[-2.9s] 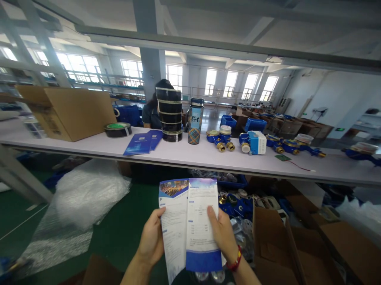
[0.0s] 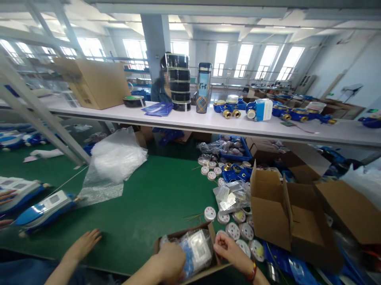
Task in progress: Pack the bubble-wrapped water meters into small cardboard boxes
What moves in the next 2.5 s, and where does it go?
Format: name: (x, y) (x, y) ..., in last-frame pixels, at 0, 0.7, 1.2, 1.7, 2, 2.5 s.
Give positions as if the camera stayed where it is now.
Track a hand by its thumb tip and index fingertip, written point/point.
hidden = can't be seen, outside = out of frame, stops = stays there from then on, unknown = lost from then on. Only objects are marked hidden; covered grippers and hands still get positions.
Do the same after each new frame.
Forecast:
small cardboard box with meter: (189, 255) (189, 242) (185, 245) (189, 253) (191, 252) (190, 247)
bubble-wrapped water meter: (192, 253) (190, 245) hidden hidden hidden hidden
right hand: (214, 246)/(217, 248) (220, 257)/(207, 259) (209, 244)/(212, 220) (196, 248)/(198, 224) (200, 244)/(199, 224) (203, 241)/(199, 222)

